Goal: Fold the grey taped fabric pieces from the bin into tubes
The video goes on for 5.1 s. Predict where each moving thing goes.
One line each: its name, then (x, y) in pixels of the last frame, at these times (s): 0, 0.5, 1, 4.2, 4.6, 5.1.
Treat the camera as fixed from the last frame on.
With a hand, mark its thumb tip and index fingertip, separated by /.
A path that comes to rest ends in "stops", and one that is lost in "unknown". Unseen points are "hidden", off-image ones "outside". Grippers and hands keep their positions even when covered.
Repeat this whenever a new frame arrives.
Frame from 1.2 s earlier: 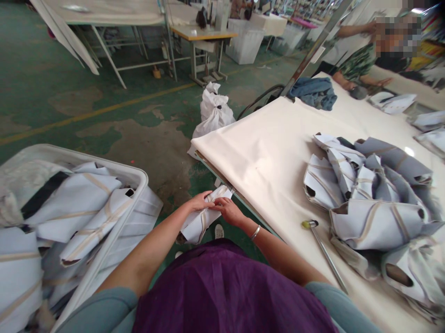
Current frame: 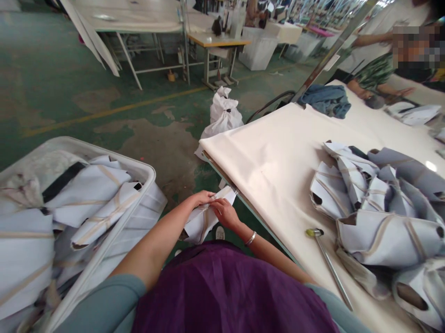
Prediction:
left hand: (217, 202)/(218, 197) (217, 203)/(218, 197) (213, 204)/(216, 197) (203, 201)/(205, 198) (205, 212)/(207, 207) (204, 213)/(208, 207)

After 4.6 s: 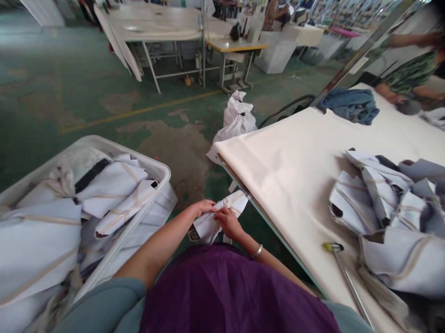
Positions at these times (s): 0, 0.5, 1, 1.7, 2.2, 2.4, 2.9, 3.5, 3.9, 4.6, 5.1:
left hand: (218, 213)/(220, 209) (217, 214)/(221, 209) (211, 218)/(222, 209) (210, 218)/(220, 207) (213, 216)/(220, 206) (212, 216)/(220, 206) (218, 212)/(215, 204) (220, 210)/(217, 207) (208, 221)/(206, 211) (220, 212)/(216, 207) (220, 207)/(219, 205)
right hand: (220, 218)/(214, 218) (218, 215)/(216, 213) (219, 217)/(216, 214) (219, 216)/(216, 214) (218, 215)/(216, 216) (219, 215)/(217, 215) (222, 215)/(218, 214) (229, 206)/(224, 200) (218, 198)/(218, 195) (221, 191)/(221, 189) (232, 182)/(231, 179)

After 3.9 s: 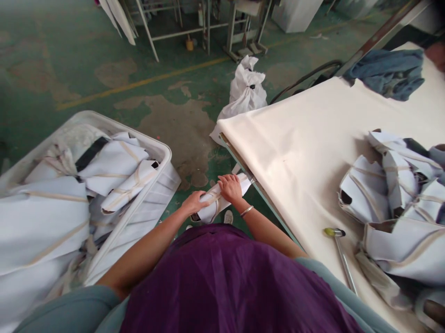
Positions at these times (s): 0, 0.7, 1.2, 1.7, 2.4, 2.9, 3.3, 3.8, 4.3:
left hand: (208, 204)/(207, 194) (221, 196)/(216, 190) (221, 191)/(219, 188) (217, 180)/(215, 179) (192, 196)/(193, 194) (174, 210)/(177, 207) (167, 219)/(172, 216) (188, 205)/(189, 201) (191, 212)/(189, 212)
right hand: (219, 182)/(219, 178) (222, 175)/(222, 172) (235, 165)/(233, 162) (224, 169)/(221, 168) (204, 181)/(204, 177) (211, 167)/(209, 167) (207, 179)/(210, 180) (212, 175)/(213, 172) (225, 170)/(226, 168)

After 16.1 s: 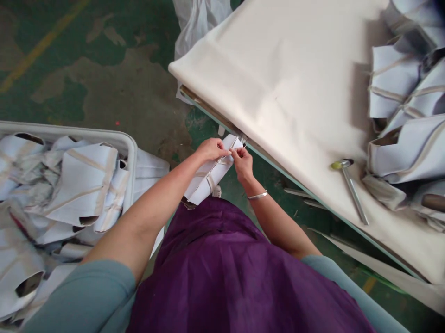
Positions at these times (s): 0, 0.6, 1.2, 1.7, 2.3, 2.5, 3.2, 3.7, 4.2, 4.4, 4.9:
left hand: (228, 153)/(222, 152) (235, 137)/(226, 137) (225, 151)/(218, 146) (223, 152)/(219, 147) (221, 156)/(217, 147) (218, 162)/(216, 148) (212, 168)/(214, 148) (213, 168)/(215, 149) (214, 168)/(214, 149) (209, 174)/(207, 154) (205, 182)/(199, 166)
right hand: (231, 148)/(233, 153) (232, 150)/(237, 151) (225, 161)/(218, 159) (226, 169)/(215, 168) (225, 166)/(214, 164) (226, 164)/(215, 164) (230, 162)/(218, 155) (217, 173)/(207, 174) (212, 187)/(203, 191) (219, 182)/(206, 183) (218, 180)/(206, 173)

